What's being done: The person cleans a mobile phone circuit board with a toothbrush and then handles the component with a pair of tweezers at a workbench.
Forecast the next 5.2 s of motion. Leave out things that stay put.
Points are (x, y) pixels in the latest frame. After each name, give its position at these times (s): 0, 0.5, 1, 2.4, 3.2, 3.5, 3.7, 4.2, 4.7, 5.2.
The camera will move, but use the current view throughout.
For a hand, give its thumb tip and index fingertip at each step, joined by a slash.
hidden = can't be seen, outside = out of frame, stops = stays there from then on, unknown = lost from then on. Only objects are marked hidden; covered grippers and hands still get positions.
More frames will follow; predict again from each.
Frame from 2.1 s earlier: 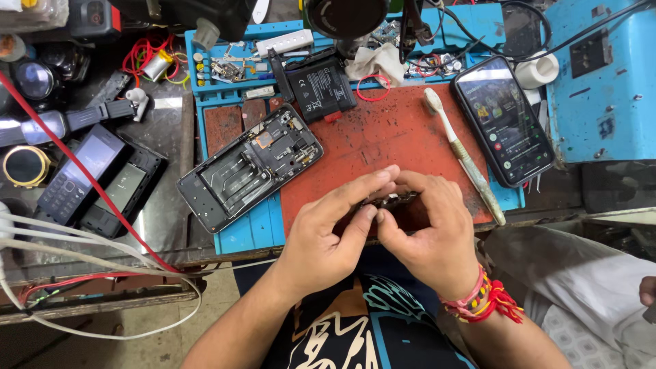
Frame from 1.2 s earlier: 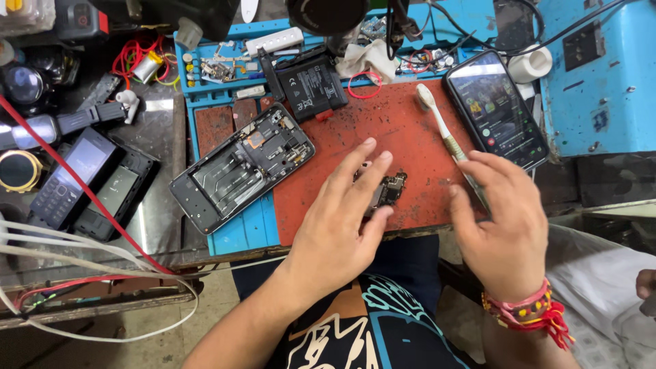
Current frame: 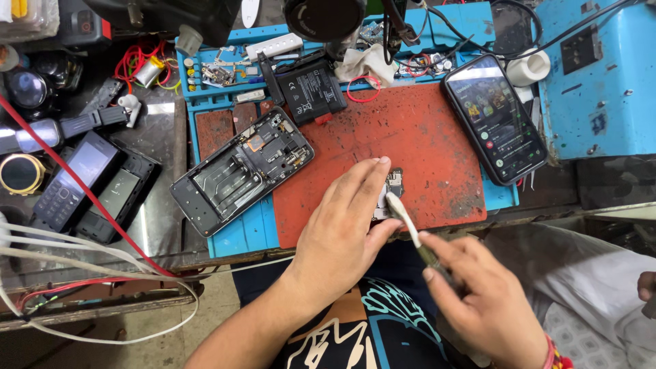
white and olive toothbrush: (426, 254) (424, 251) (429, 230) (513, 101) (423, 245) (420, 243) (415, 234) (426, 234) (418, 246) (416, 233)
right hand: (428, 277)/(425, 235) (423, 274)/(418, 229) (430, 253)/(424, 210) (467, 136)/(516, 82) (426, 276)/(411, 220) (418, 275)/(408, 221) (416, 269)/(406, 216) (429, 268)/(415, 217) (422, 280)/(406, 227) (417, 262)/(408, 215)

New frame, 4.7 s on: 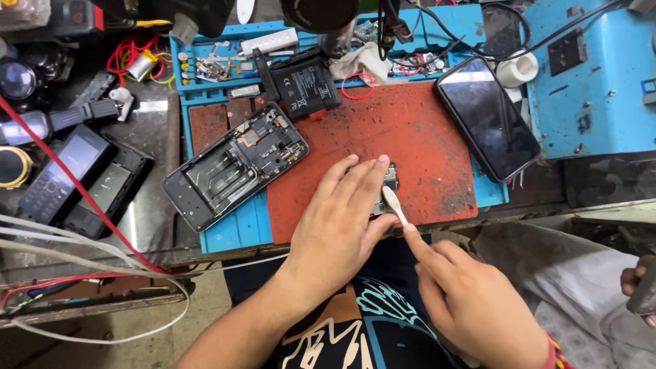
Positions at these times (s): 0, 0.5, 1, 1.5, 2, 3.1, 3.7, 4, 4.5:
phone circuit board: (384, 191) (385, 195) (378, 188) (388, 193) (388, 191) (386, 193) (385, 201) (392, 204) (392, 208)
white and olive toothbrush: (416, 244) (414, 231) (445, 243) (429, 230) (433, 237) (433, 243) (450, 196) (426, 192) (429, 197)
left hand: (395, 224)/(382, 158) (395, 224)/(382, 160) (402, 222)/(358, 141) (386, 227)/(384, 155) (383, 225)/(385, 156) (383, 224)/(380, 155) (383, 228)/(407, 202) (369, 228)/(407, 212) (378, 228)/(382, 170)
right hand: (419, 278)/(403, 225) (414, 260)/(405, 213) (446, 265)/(446, 223) (430, 252)/(417, 212) (435, 266)/(415, 220) (436, 271)/(417, 226) (419, 218)/(435, 173) (405, 216)/(409, 175) (403, 217)/(407, 190)

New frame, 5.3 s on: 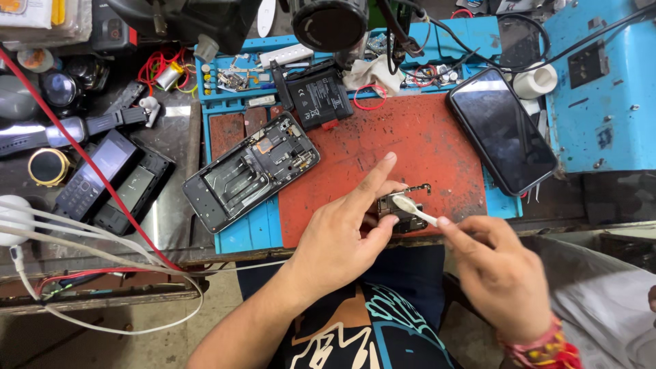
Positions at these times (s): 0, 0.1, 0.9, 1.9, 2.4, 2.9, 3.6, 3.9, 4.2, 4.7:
white and olive toothbrush: (457, 232) (474, 221) (472, 201) (475, 202) (473, 203) (469, 209) (458, 219) (423, 246) (417, 245) (462, 240)
left hand: (393, 223)/(387, 151) (394, 223)/(389, 152) (393, 223)/(391, 149) (398, 222)/(394, 147) (401, 221)/(397, 148) (398, 221)/(394, 149) (396, 221)/(392, 147) (395, 220)/(381, 146) (396, 221)/(376, 143) (397, 223)/(381, 147)
right hand: (455, 252)/(441, 222) (481, 242)/(456, 212) (489, 228)/(445, 198) (483, 226)/(447, 197) (483, 227)/(445, 199) (483, 232)/(450, 199) (462, 240)/(442, 206) (415, 261)/(417, 227) (410, 261)/(413, 225) (459, 254)/(467, 220)

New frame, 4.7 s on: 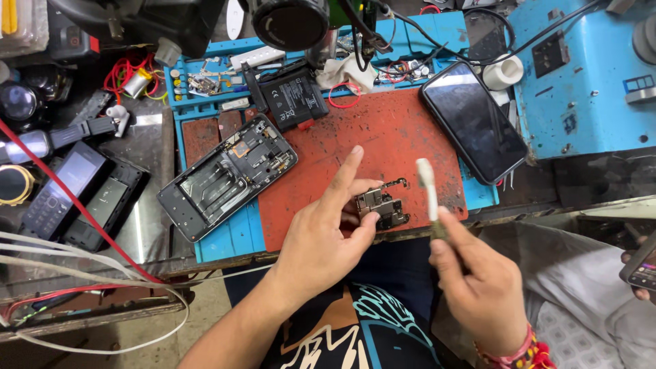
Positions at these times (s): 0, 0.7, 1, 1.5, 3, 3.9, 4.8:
phone circuit board: (379, 205) (364, 203) (365, 202) (367, 200) (356, 186) (362, 192) (367, 200)
white and olive toothbrush: (439, 232) (398, 264) (389, 260) (387, 260) (382, 253) (384, 252) (403, 247)
left hand: (374, 220)/(352, 146) (375, 196)/(368, 173) (375, 196)/(368, 176) (376, 198)/(367, 178) (364, 180)/(356, 162) (365, 183)/(351, 170) (366, 188)/(353, 171)
right hand: (437, 246)/(443, 212) (398, 276)/(401, 218) (385, 274)/(401, 213) (378, 273)/(394, 214) (375, 272)/(385, 207) (376, 277)/(382, 210) (394, 257)/(408, 198)

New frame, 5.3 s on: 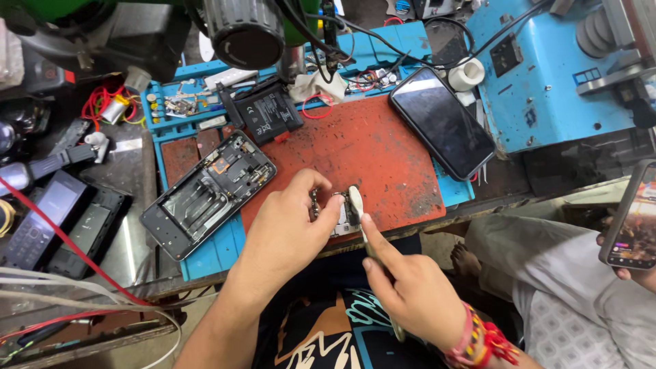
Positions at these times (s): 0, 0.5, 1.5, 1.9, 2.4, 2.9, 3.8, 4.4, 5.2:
white and olive toothbrush: (374, 256) (368, 271) (366, 270) (369, 267) (365, 278) (362, 253) (400, 260) (390, 266) (382, 255)
left hand: (338, 199)/(325, 191) (337, 203)/(327, 185) (336, 198)/(314, 206) (338, 199)/(314, 211) (336, 199)/(315, 214) (334, 198)/(315, 208) (355, 235)/(335, 183) stops
right hand: (368, 271)/(367, 216) (363, 290)/(359, 234) (364, 286)/(364, 235) (366, 282)/(364, 231) (363, 297)/(353, 244) (361, 267)/(353, 209) (394, 285)/(394, 232) (390, 287)/(376, 233) (383, 286)/(372, 225)

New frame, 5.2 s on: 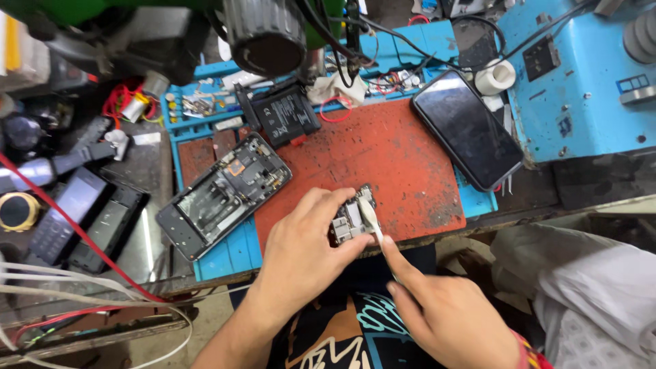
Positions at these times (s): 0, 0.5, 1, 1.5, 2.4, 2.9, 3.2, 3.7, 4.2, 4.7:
white and olive toothbrush: (395, 262) (393, 265) (393, 259) (415, 265) (428, 274) (412, 266) (411, 262) (432, 255) (429, 253) (436, 228)
left hand: (367, 240)/(349, 192) (366, 241)/(347, 191) (365, 243)/(345, 186) (366, 234)/(337, 186) (353, 254)/(351, 188) (368, 245)/(345, 174) (367, 246)/(349, 178) (368, 247)/(343, 167) (372, 244)/(342, 165) (371, 238)/(334, 166)
right hand: (394, 295)/(385, 232) (396, 299)/(385, 236) (391, 286)/(385, 225) (412, 294)/(411, 229) (432, 299)/(418, 242) (408, 289)/(393, 236) (408, 283)/(394, 231) (427, 274)/(422, 232) (421, 273)/(413, 224) (435, 253)/(433, 208)

